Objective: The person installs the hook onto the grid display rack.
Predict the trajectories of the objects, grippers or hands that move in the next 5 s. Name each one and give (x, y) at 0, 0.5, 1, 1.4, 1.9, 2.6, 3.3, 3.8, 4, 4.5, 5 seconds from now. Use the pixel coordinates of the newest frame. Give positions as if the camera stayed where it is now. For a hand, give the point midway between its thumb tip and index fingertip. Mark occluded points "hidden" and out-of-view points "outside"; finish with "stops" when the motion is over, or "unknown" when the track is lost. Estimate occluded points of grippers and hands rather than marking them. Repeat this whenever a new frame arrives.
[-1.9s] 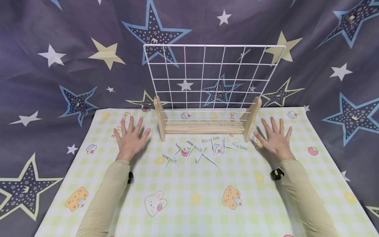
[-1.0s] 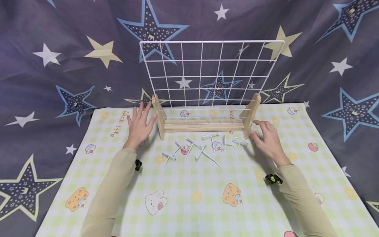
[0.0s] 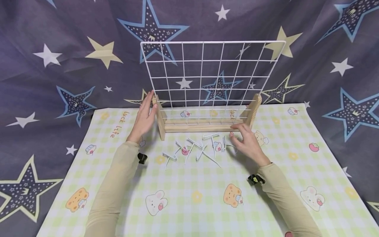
long white metal hook: (212, 140) (212, 140) (212, 140) (211, 140) (211, 140) (212, 136) (212, 132) (212, 127) (212, 125) (212, 117) (210, 110)
right hand: (225, 131) (218, 131) (210, 133) (208, 134) (208, 136) (210, 132) (211, 128) (211, 123) (211, 122) (212, 114) (210, 109)

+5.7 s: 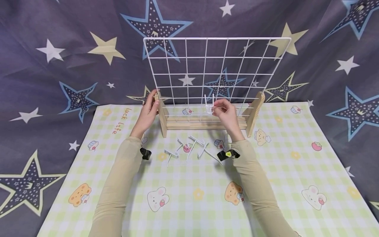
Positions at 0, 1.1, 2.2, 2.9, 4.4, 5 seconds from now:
right hand: (209, 107) (208, 112) (217, 126) (221, 128) (221, 138) (218, 138)

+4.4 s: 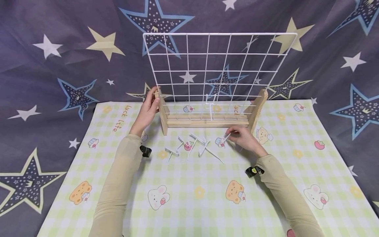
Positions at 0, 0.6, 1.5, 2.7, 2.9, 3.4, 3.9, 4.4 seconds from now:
short white metal hook: (227, 138) (225, 139) (223, 135) (221, 130) (222, 128) (222, 124) (223, 120) (224, 115)
right hand: (222, 136) (219, 137) (218, 132) (218, 128) (219, 127) (220, 122) (221, 119) (222, 114)

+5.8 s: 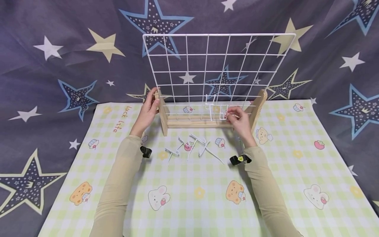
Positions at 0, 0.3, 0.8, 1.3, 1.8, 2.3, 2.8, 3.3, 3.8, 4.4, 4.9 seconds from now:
right hand: (222, 113) (221, 115) (222, 119) (226, 119) (229, 121) (233, 126) (237, 129) (240, 131) (241, 133) (239, 137) (240, 139)

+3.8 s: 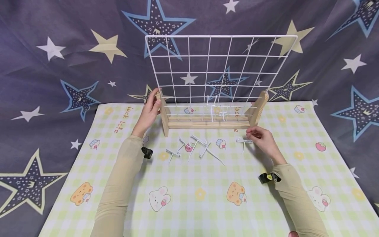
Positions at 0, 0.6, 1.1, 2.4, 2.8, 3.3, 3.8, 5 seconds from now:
short white metal hook: (244, 142) (244, 142) (244, 141) (245, 142) (243, 140) (240, 134) (239, 129) (239, 114)
right hand: (242, 134) (241, 138) (241, 140) (242, 138) (241, 136) (239, 132) (238, 126) (238, 111)

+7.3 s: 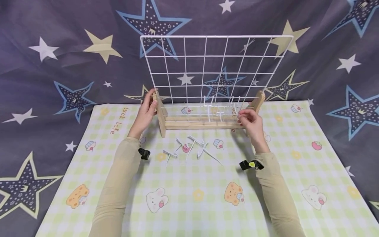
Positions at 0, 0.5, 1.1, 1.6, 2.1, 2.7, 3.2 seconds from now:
right hand: (234, 115) (225, 127) (215, 136) (205, 142) (199, 142) (200, 146) (201, 148)

